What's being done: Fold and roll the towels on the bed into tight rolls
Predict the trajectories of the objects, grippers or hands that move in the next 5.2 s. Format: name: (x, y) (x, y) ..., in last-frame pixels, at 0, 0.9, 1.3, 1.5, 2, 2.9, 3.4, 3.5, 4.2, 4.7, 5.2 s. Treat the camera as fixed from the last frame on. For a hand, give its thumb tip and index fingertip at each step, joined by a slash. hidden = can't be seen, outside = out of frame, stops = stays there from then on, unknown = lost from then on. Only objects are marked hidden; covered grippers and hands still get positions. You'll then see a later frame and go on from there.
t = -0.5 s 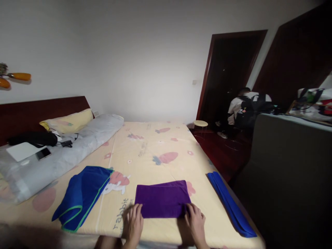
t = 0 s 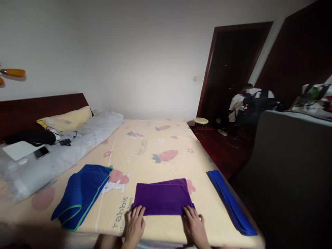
left hand: (140, 219)/(145, 207) (135, 209)/(138, 202) (155, 215)/(162, 202) (153, 217)/(159, 205) (138, 213)/(145, 202) (135, 203)/(139, 195) (153, 210)/(158, 195) (144, 209)/(148, 195) (134, 209)/(134, 210) (130, 207)/(132, 210) (147, 212)/(152, 195)
right hand: (185, 217)/(182, 207) (191, 209)/(187, 201) (171, 213)/(168, 203) (172, 215)/(168, 205) (186, 210)/(182, 201) (187, 201)/(182, 193) (169, 210)/(164, 197) (179, 209)/(175, 196) (186, 208)/(182, 196) (186, 207)/(182, 196) (172, 207)/(168, 193)

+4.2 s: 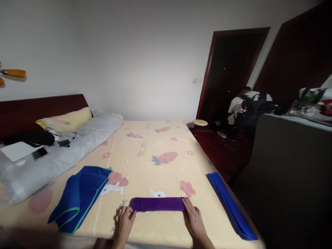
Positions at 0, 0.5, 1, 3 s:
purple towel: (159, 204) (159, 205) (161, 204) (168, 213)
left hand: (133, 213)/(133, 214) (129, 211)/(131, 214) (146, 216)/(151, 198) unknown
right hand: (185, 212)/(182, 199) (186, 211)/(182, 199) (171, 211)/(168, 197) (172, 201)/(171, 193)

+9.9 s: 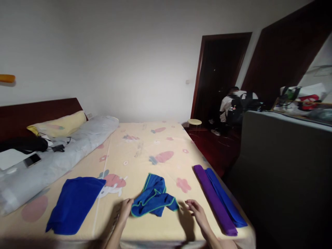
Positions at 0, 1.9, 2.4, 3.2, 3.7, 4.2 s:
blue towel with green trim: (154, 198) (152, 207) (152, 208) (158, 196) (159, 201) (159, 194)
right hand: (188, 201)/(188, 203) (164, 183)/(165, 182) (182, 181)/(182, 183) (206, 169)/(207, 170) (201, 171)/(201, 171) (192, 166)/(192, 167)

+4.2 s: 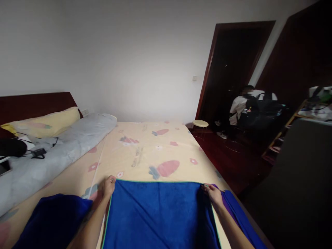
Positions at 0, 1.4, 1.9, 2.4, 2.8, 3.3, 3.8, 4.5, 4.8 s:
left hand: (114, 180)/(115, 181) outside outside outside outside/(143, 238) outside/(127, 233) (126, 234)/(125, 218) (130, 216)/(130, 204) (116, 212)/(118, 198)
right hand: (203, 186)/(202, 186) outside unknown

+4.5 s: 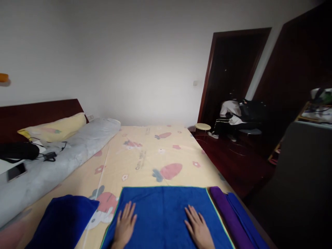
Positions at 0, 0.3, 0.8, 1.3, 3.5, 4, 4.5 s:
left hand: (135, 218)/(135, 205) (122, 212)/(124, 200) (138, 196)/(137, 188) (135, 200)/(134, 190) outside outside outside
right hand: (186, 223)/(185, 209) (187, 215)/(189, 202) (185, 198)/(187, 189) (191, 203)/(193, 192) unknown

